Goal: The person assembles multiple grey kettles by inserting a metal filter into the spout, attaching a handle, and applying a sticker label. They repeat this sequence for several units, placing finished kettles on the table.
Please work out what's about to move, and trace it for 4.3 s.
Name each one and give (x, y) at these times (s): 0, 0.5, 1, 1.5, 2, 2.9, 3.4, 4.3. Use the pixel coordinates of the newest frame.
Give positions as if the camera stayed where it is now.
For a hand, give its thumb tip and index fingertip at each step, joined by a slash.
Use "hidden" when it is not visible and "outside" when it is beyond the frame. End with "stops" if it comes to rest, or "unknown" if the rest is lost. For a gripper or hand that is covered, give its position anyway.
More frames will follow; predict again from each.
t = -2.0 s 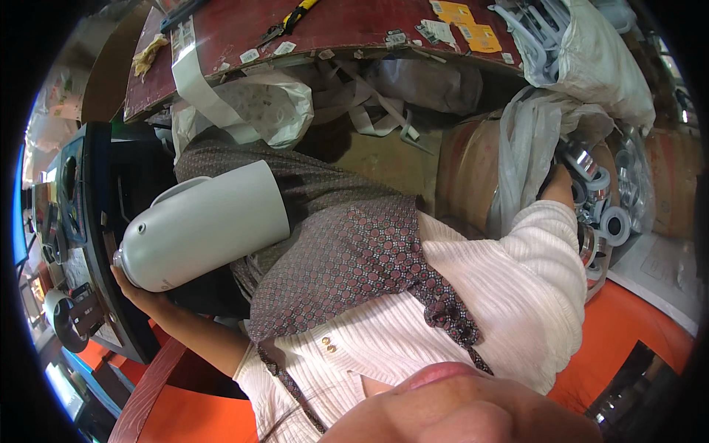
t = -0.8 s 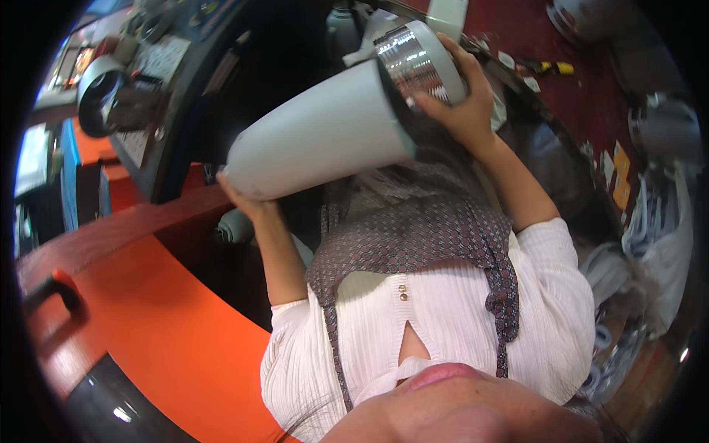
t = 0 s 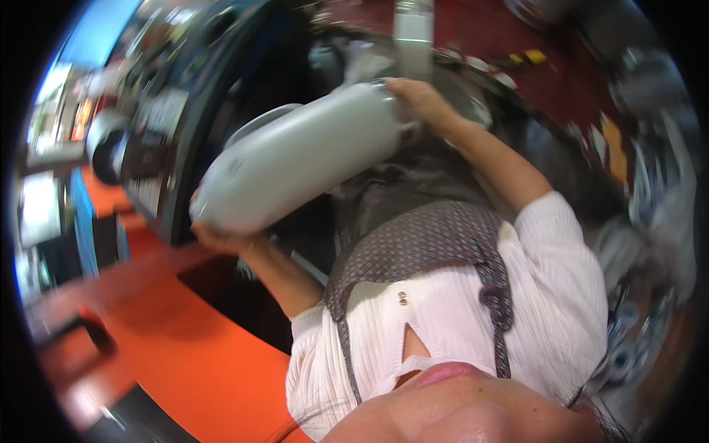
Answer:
grey kettle body: (299, 158) (323, 147) (406, 116) (417, 106) (383, 140) (320, 193) (311, 181) (278, 227)
grey kettle base with chrome band: (401, 111) (412, 122) (493, 107) (470, 91) (468, 157) hidden hidden hidden
grey U-shaped handle: hidden hidden hidden hidden hidden (405, 117) (360, 99) (262, 163)
left hand: (194, 220)/(201, 191) (191, 187)/(202, 159) (226, 143)/(246, 127) (252, 130)/(261, 119) (202, 133)/(221, 95) (302, 168)/(283, 183) (357, 219)/(319, 238) (266, 165)/(260, 144)
right hand: (394, 91)/(385, 86) (502, 60)/(465, 54) (540, 84)/(494, 44) (494, 148)/(523, 107) (608, 153)/(610, 151) (430, 138)/(437, 116) (345, 82)/(364, 122) (310, 179)/(301, 166)

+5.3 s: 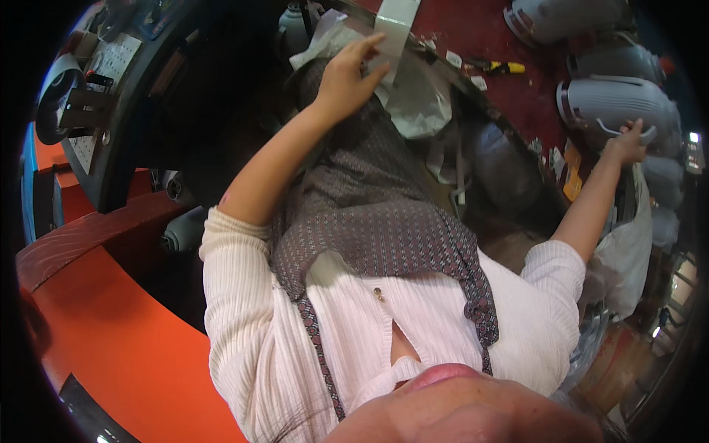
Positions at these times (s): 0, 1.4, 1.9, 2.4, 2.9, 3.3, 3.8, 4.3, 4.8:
grey kettle body: (618, 113) outside stops
grey kettle base with chrome band: (566, 104) (519, 24) stops
strip of sticker labels: (395, 22) outside outside outside outside outside outside outside outside
blue rectangular block: outside outside outside (414, 1) stops
left hand: (387, 72)/(377, 35) outside (415, 25)/(425, 28) (404, 53)/(411, 54) (412, 72)/(412, 69) (411, 66)/(410, 64) stops

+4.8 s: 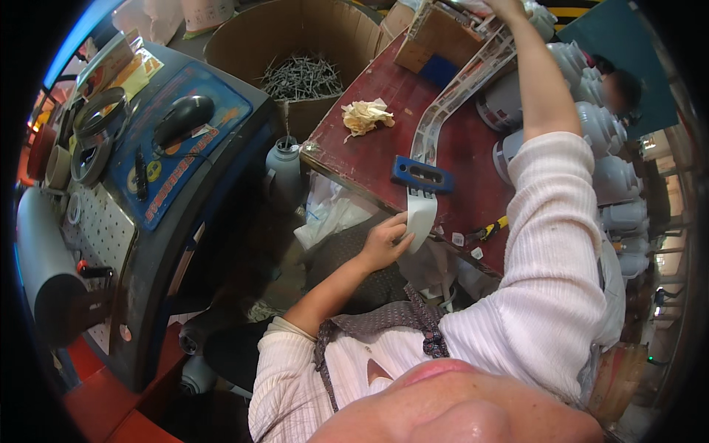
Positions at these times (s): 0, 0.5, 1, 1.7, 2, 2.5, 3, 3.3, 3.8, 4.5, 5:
strip of sticker labels: (425, 144) (417, 190) (405, 185) (396, 186) (409, 174) (434, 183) (446, 161) (453, 174) (424, 177) stops
blue rectangular block: (422, 175) (422, 175) (416, 111) (438, 120) stops
grey kettle body: hidden hidden hidden hidden hidden hidden hidden hidden (251, 398) (299, 300) (299, 316)
left hand: (411, 237)/(409, 234) (407, 222)/(403, 225) (392, 241)/(392, 241) (343, 283)/(338, 268) (255, 366)/(251, 363) (264, 393)/(252, 393) (326, 438)/outside (274, 429)/(262, 429) (200, 413)/(178, 389) (242, 243)/(247, 243) (242, 268)/(231, 239)
right hand: outside (441, 141)/(440, 109) (411, 122)/(426, 104) (406, 184)/(410, 150) (426, 153)/(423, 147) (437, 154)/(436, 145) (451, 145)/(455, 136) (469, 159)/(472, 152) (298, 372)/(267, 392) (282, 196)/(283, 182) (281, 273)/(280, 265)

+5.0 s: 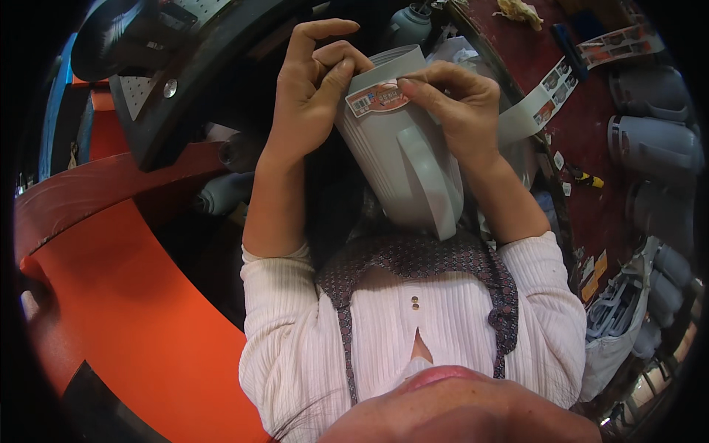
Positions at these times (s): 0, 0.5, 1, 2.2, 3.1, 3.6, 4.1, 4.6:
grey kettle body: (401, 144) (413, 145) (413, 90) (389, 203) (394, 189) (408, 171) (308, 178) (392, 160)
yellow and black cutter: (585, 177) (585, 177) (585, 177) (457, 171) (471, 171) (484, 198) (541, 166) (582, 142)
orange sticker label: (378, 99) (393, 97) hidden hidden hidden hidden hidden hidden
grey plastic insert with stem: hidden hidden hidden (439, 199) (461, 194) (465, 215) hidden hidden
left hand: (354, 64)/(355, 26) (385, 109)/(398, 28) (283, 222)/(291, 108) (418, 225)/(484, 117) (448, 216)/(495, 139) (461, 215)/(476, 201) (233, 161)/(223, 158) (278, 141)/(296, 150)
right hand: (400, 86)/(400, 79) (417, 85)/(426, 78) (527, 30)/(520, 23) (489, 168)/(480, 157) (489, 183)/(482, 167) (495, 208)/(508, 219) (560, 117)/(561, 104) (413, 180)/(396, 175)

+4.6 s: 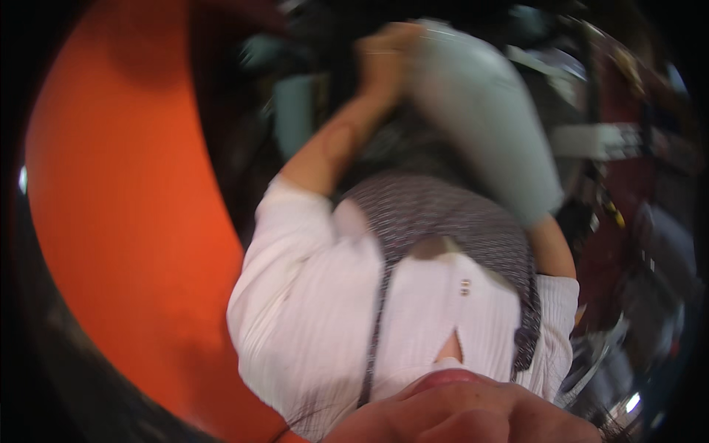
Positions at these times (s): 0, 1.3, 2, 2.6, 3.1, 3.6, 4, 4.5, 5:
grey kettle body: (487, 120) (439, 134) (516, 227) (511, 218) (510, 224) (460, 101) hidden hidden hidden
translucent sealing ring: hidden hidden (589, 231) (508, 211) hidden hidden hidden hidden hidden
left hand: (398, 31)/(404, 51) (497, 194)/(482, 161) (498, 264)/(584, 164) (506, 248)/(583, 162) (513, 251)/(590, 205) outside unknown
right hand: (484, 151)/(470, 136) (556, 177)/(550, 175) (563, 228)/(576, 192) (516, 243)/(511, 239) (523, 251)/(521, 248) (518, 207)/(515, 187) unknown

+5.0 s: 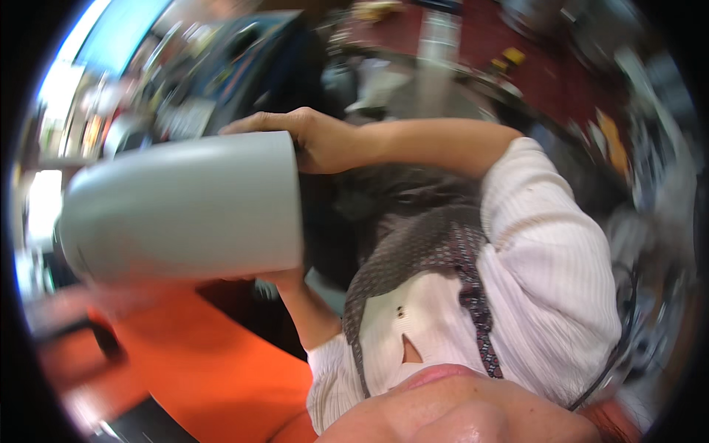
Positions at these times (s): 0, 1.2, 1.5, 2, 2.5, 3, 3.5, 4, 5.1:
grey kettle body: (183, 208) (298, 170) (299, 194) (331, 165) (340, 148) (331, 146) (322, 155) (324, 164) (323, 164)
grey kettle base with chrome band: hidden (445, 105) (410, 130) (390, 117) (437, 94) (411, 98) (385, 101) (389, 119) hidden
left hand: (253, 232)/(227, 234) (211, 204)/(223, 185) (229, 255)/(235, 234) (256, 223)/(262, 206) (231, 220)/(239, 201) (238, 213)/(245, 191) (252, 207)/(259, 191) (249, 220)/(256, 205) (279, 150)/(266, 156)
right hand: (287, 187)/(225, 139) (503, 86)/(488, 88) (422, 158)/(407, 132) (400, 160)/(403, 100) (441, 49)/(396, 24) (514, 39)/outside (486, 59)/(420, 3) (436, 160)/(417, 98) (615, 125)/(619, 124)

